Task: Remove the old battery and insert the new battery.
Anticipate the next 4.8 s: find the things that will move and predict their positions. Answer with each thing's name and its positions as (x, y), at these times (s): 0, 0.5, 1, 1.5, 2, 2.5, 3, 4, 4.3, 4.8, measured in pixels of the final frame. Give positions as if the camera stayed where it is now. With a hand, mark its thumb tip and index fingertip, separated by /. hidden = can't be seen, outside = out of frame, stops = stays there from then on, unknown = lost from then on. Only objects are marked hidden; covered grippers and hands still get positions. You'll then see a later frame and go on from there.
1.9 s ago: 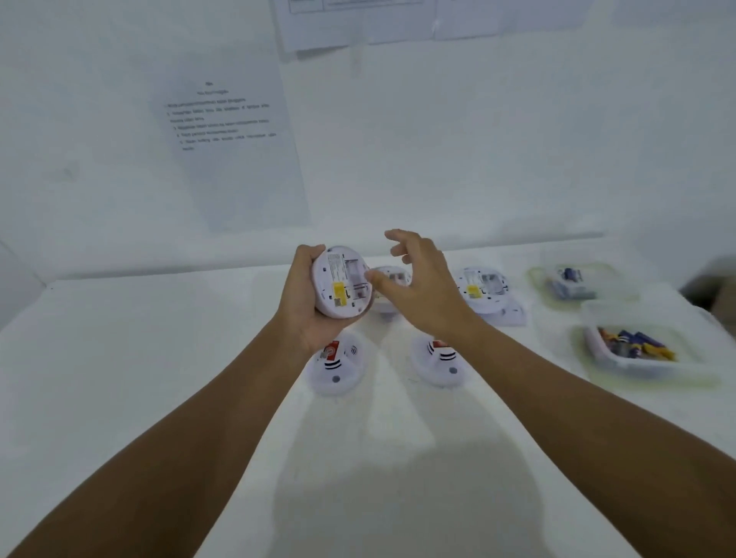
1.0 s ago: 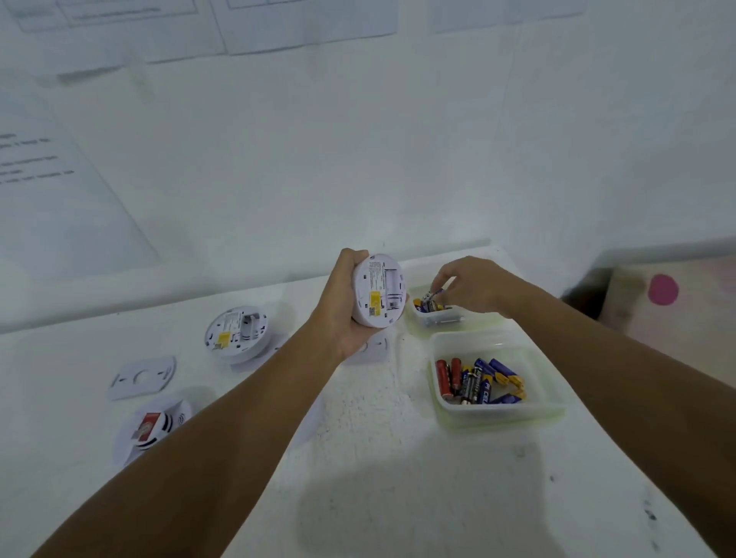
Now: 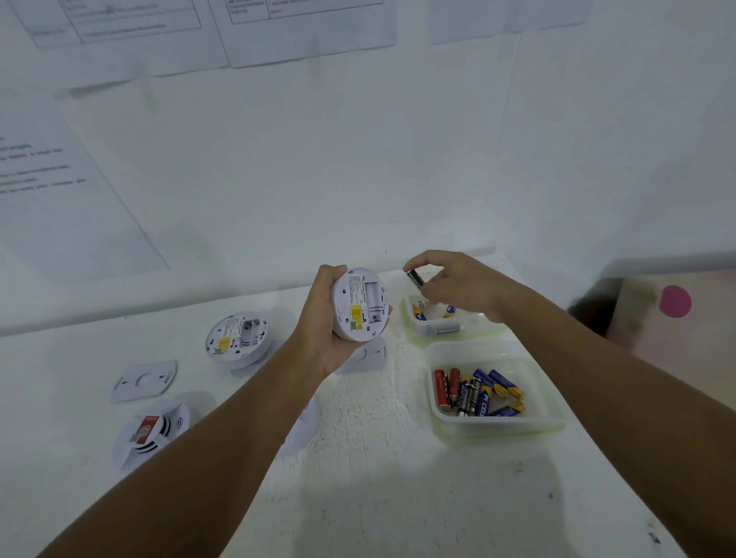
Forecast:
round white smoke alarm: (360, 305) (330, 313) (296, 325) (278, 331) (274, 335) (263, 341) (259, 338) (336, 319) (343, 313) (341, 314)
black AA battery: (415, 280) (354, 300) (312, 326) (295, 325) (289, 331) (281, 335) (276, 333) (350, 317) (357, 309) (355, 311)
left hand: (351, 270)/(368, 278) (317, 277)/(342, 283) (285, 290)/(309, 294) (262, 293)/(291, 298) (258, 299)/(292, 300) (248, 304)/(280, 307) (244, 305)/(276, 304) (328, 283)/(350, 289) stops
right hand: (425, 289)/(405, 272) (364, 311)/(334, 286) (304, 313)/(312, 302) (298, 326)/(294, 302) (280, 335)/(287, 310) (278, 337)/(281, 315) (288, 335)/(276, 312) (437, 312)/(434, 310) (439, 316)/(440, 318) (438, 317)/(438, 318)

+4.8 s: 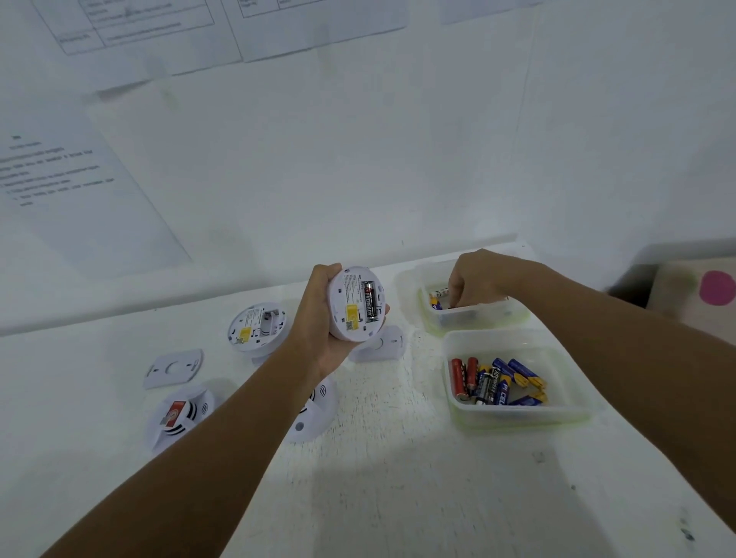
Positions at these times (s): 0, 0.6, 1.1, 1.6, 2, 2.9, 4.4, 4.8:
round white smoke alarm: (357, 304) (355, 305) (304, 318) (266, 327) (257, 335) (247, 338) (224, 342) (145, 351)
black AA battery: (370, 300) (368, 302) (317, 305) (280, 321) (270, 331) (260, 332) (236, 335) (157, 345)
black AA battery: hidden (382, 275) (322, 328) (292, 327) (275, 331) (268, 334) (244, 332) (164, 342)
left hand: (347, 270)/(371, 277) (343, 271)/(371, 278) (287, 285)/(319, 288) (254, 290)/(287, 297) (243, 299)/(277, 303) (235, 300)/(270, 306) (200, 311)/(242, 307) (114, 322)/(148, 313)
right hand: (456, 306)/(455, 308) (379, 279)/(387, 268) (315, 343)/(314, 313) (291, 354)/(281, 311) (270, 364)/(267, 297) (265, 361)/(258, 328) (228, 366)/(265, 303) (196, 346)/(209, 329)

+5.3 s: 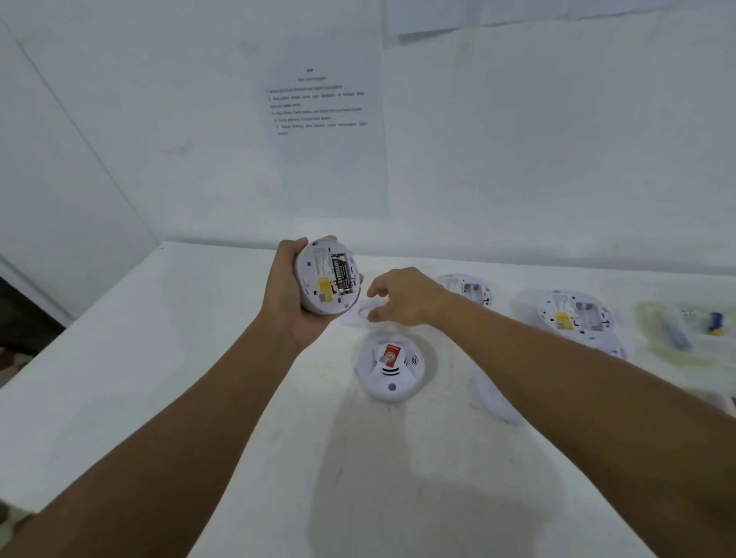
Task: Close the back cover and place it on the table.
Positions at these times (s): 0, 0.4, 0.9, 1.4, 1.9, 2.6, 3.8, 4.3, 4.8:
round white smoke alarm: (328, 276) (319, 282) (319, 283) (400, 299) (428, 304) (420, 308) (420, 315) (416, 317) (406, 317)
white plastic back cover: (363, 312) (359, 314) (382, 265) (407, 294) (429, 300) (423, 306) (420, 312) (417, 313) (410, 315)
left hand: (311, 245)/(338, 246) (305, 250)/(331, 251) (305, 253)/(328, 253) (398, 262)/(424, 268) (432, 266)/(452, 272) (413, 264)/(442, 275) (412, 278)/(446, 292) (414, 278)/(436, 292) (401, 276)/(424, 294)
right hand: (367, 315)/(370, 292) (360, 329)/(352, 294) (379, 297)/(383, 247) (411, 318)/(394, 262) (438, 324)/(417, 270) (426, 327)/(410, 275) (422, 344)/(410, 281) (415, 342)/(414, 282) (404, 347)/(408, 286)

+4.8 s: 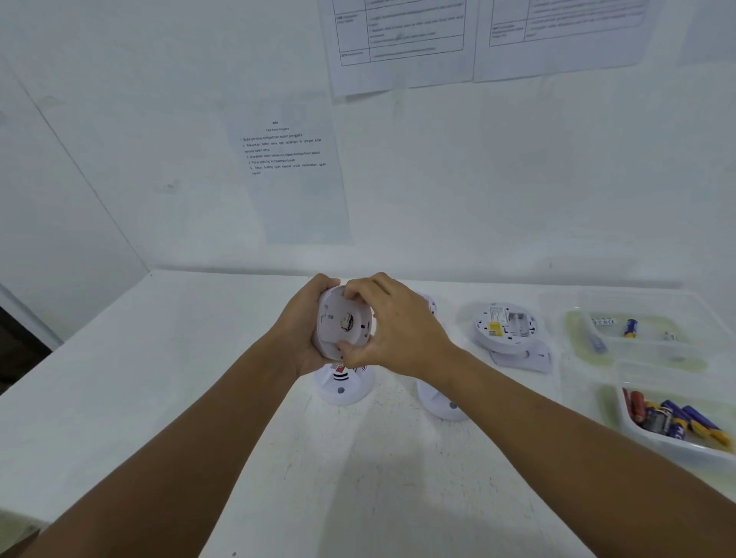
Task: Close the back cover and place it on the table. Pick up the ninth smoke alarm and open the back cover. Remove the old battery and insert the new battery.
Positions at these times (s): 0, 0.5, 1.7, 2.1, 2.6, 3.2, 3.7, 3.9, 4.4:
round white smoke alarm: (342, 323) (320, 295) (310, 311) (318, 312) stops
round white smoke alarm: (429, 306) (429, 306) (429, 306) (383, 300) (386, 292) (469, 298) (573, 301) (576, 301) (556, 299)
white plastic back cover: (346, 322) (335, 295) hidden hidden hidden hidden hidden hidden hidden
left hand: (341, 289)/(357, 303) (312, 264)/(331, 274) (297, 298)/(299, 295) (319, 282)/(323, 287) (358, 270)/(369, 289) (454, 271)/(476, 282) (563, 272)/(560, 282) (564, 271)/(559, 281) (538, 271)/(549, 282)
right hand: (340, 349)/(346, 297) (319, 285)/(325, 276) (328, 307)/(338, 318) (362, 303)/(390, 276) (373, 322)/(407, 256) (497, 281)/(516, 253) (636, 315)/(633, 310) (631, 324)/(645, 326) (631, 325)/(631, 320)

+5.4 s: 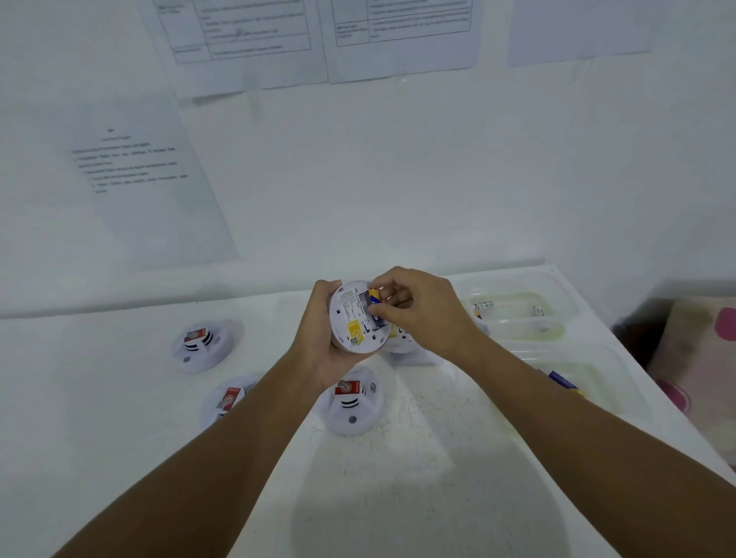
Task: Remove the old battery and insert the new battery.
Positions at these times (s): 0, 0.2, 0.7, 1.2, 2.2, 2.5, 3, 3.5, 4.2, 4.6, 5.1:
round white smoke alarm: (360, 316) (346, 317) (332, 316) (318, 319) (388, 297) (401, 301) (399, 302) (392, 301) (308, 321) (298, 324) (308, 333)
blue and yellow battery: (375, 304) (362, 305) (348, 306) (331, 311) (401, 291) (413, 294) (411, 294) (405, 294) (319, 308) (307, 314) (320, 327)
blue and yellow battery: (476, 313) (476, 313) (476, 313) (476, 313) (476, 313) (476, 310) (479, 305) (423, 270) (328, 329) (319, 323) (328, 325)
left hand: (349, 287)/(370, 290) (336, 287)/(355, 292) (319, 286)/(346, 292) (306, 290)/(327, 297) (376, 266)/(393, 273) (390, 270)/(408, 282) (386, 272)/(410, 284) (378, 271)/(403, 275) (293, 292)/(324, 299) (280, 293)/(315, 299) (300, 305)/(320, 316)
right hand: (372, 311)/(372, 290) (368, 307)/(358, 286) (341, 310)/(346, 290) (340, 313)/(331, 289) (473, 298)/(478, 295) (479, 314)/(479, 312) (478, 310)/(478, 294) (416, 278)/(423, 264) (337, 338)/(327, 318) (319, 338)/(306, 307) (325, 362)/(332, 281)

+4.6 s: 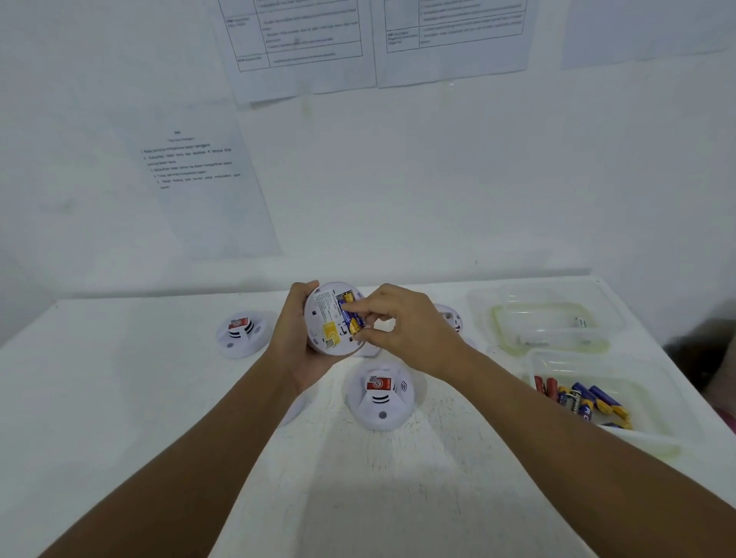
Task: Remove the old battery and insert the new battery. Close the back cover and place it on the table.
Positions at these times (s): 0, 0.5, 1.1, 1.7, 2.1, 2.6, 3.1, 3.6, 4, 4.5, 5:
round white smoke alarm: (336, 319) (345, 328) (317, 322) (290, 324) (286, 326) (298, 335) (297, 341) (302, 340) (301, 337) (297, 332) (322, 310)
white plastic back cover: (369, 350) (369, 350) (369, 350) (338, 340) (342, 306) (295, 332) (297, 340) (301, 339) (299, 337) (295, 331) hidden
blue and yellow battery: (345, 309) (356, 323) (325, 315) (299, 318) (295, 322) hidden hidden hidden hidden hidden hidden
blue and yellow battery: (355, 319) (364, 322) (333, 313) (306, 316) (303, 320) hidden hidden hidden hidden hidden hidden
left hand: (321, 288)/(353, 295) (339, 300)/(358, 312) (300, 297)/(328, 295) (271, 299)/(298, 297) (272, 300)/(296, 303) (289, 300)/(315, 309) (283, 302)/(310, 312) (288, 295)/(318, 304) (289, 296)/(317, 305) (284, 299)/(311, 306) (292, 317)/(299, 300)
right hand: (356, 333)/(344, 302) (360, 356)/(371, 279) (346, 329)/(360, 284) (347, 351)/(346, 323) (341, 328)/(344, 288) (308, 353)/(283, 312) (307, 357)/(282, 325) (310, 356)/(285, 318) (303, 362)/(295, 308) (300, 355)/(293, 305) (338, 303)/(335, 294)

